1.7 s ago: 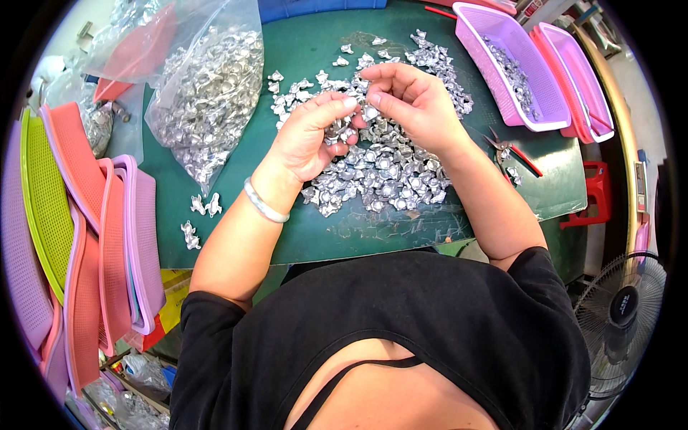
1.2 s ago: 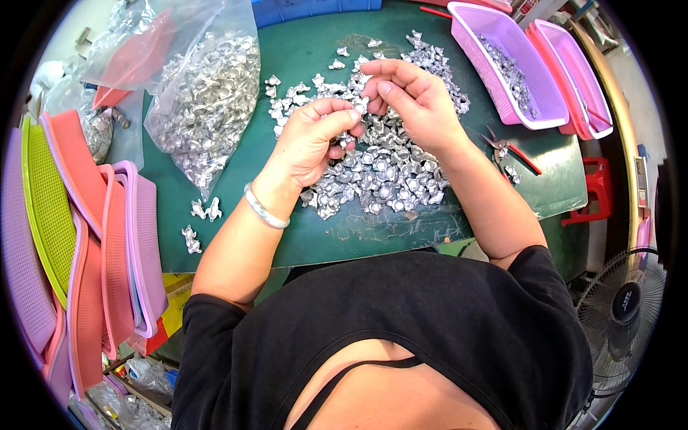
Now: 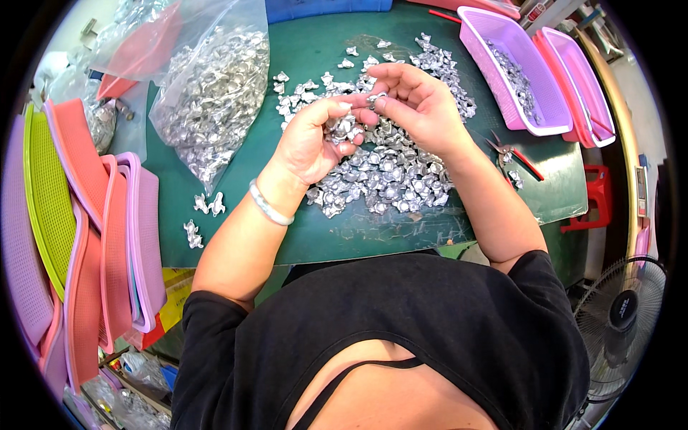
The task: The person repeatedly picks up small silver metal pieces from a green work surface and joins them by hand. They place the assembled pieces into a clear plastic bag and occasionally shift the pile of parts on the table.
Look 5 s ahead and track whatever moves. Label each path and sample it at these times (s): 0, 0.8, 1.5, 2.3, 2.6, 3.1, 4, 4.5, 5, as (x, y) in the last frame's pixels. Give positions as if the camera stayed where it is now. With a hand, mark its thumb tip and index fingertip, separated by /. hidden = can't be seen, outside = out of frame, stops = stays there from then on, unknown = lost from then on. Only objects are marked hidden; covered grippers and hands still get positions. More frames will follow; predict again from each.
handful of silver metal pieces: (343, 129) (346, 129) (124, 39) hidden hidden hidden hidden hidden hidden
small silver metal piece: hidden hidden hidden hidden hidden (344, 86) (376, 114) (352, 196) (364, 221)
left hand: (342, 101)/(369, 99) (344, 95)/(372, 98) (115, 10)/(124, 3) (185, 49)/(195, 43) (121, 77)/(126, 70) (330, 96)/(338, 91) (368, 118)/(370, 120) (348, 186)/(354, 177) (369, 195)/(377, 201)
right hand: (380, 101)/(371, 75) (379, 107)/(366, 77) (397, 132)/(372, 111) (395, 114)/(375, 98) (388, 102)/(370, 84) (365, 92)/(346, 73) (384, 107)/(375, 88) (396, 196)/(388, 175) (397, 203)/(394, 181)

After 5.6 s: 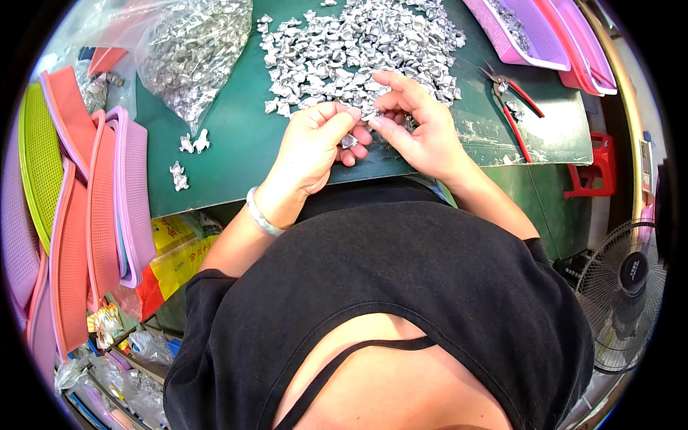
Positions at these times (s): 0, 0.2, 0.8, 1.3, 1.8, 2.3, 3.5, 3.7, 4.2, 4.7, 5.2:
small silver metal piece: (348, 141) (348, 139) (345, 130) (343, 122) (360, 133) hidden hidden hidden hidden hidden hidden
small silver metal piece: (368, 114) (367, 113) (376, 108) (383, 102) (387, 101) (385, 105) (443, 50) (443, 50) (443, 53) (443, 55) (421, 83)
left hand: (353, 109)/(361, 119) (353, 109)/(360, 120) (360, 106)/(367, 114) (344, 87)/(355, 91) (367, 99)/(377, 104) (374, 101)/(377, 108) (366, 112)/(373, 115) (365, 112)/(372, 114) (364, 115)/(371, 115) (365, 115)/(372, 115) (383, 103)/(389, 105)
right hand: (380, 120)/(378, 78) (380, 120)/(378, 79) (392, 118)/(385, 65) (399, 107)/(396, 55) (402, 106)/(402, 52) (399, 106)/(401, 57) (456, 59)/(469, 19) (456, 60)/(469, 19) (457, 62)/(472, 19) (457, 64)/(474, 20) (433, 88)/(446, 44)

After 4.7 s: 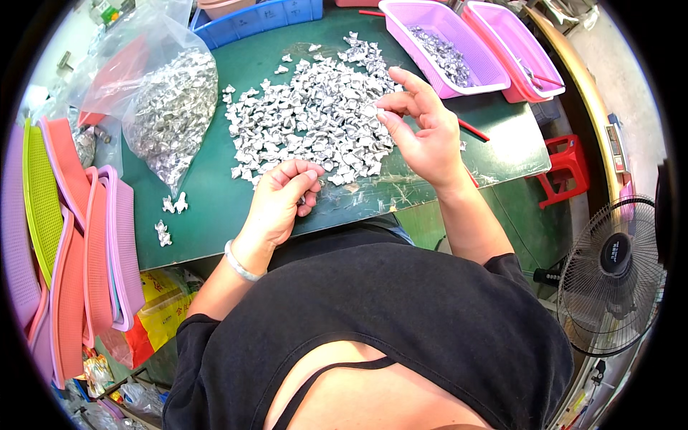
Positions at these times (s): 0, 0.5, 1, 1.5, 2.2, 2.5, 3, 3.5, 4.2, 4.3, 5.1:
small silver metal piece: (371, 111) (352, 141) (331, 166) (333, 162) (334, 159) (343, 149) hidden hidden hidden hidden hidden
small silver metal piece: hidden hidden hidden hidden hidden hidden hidden (350, 160) (342, 164) (342, 164) (335, 164)
left hand: (314, 174)/(320, 173) (325, 162)/(332, 162) (325, 161)/(333, 147) (330, 164)/(335, 147) (321, 156)/(335, 149) (318, 153)/(333, 140) (308, 169)/(317, 160) (320, 173)/(330, 167) (331, 171)/(340, 174) (330, 169)/(339, 174) (323, 163)/(333, 173)
right hand: (385, 116)/(394, 71) (365, 142)/(368, 102) (342, 172)/(346, 128) (341, 172)/(342, 130) (339, 170)/(330, 144) (350, 154)/(343, 139) (403, 107)/(402, 85) (356, 162)/(352, 142) (350, 154)/(346, 141) (350, 154)/(346, 141) (344, 168)/(336, 135)

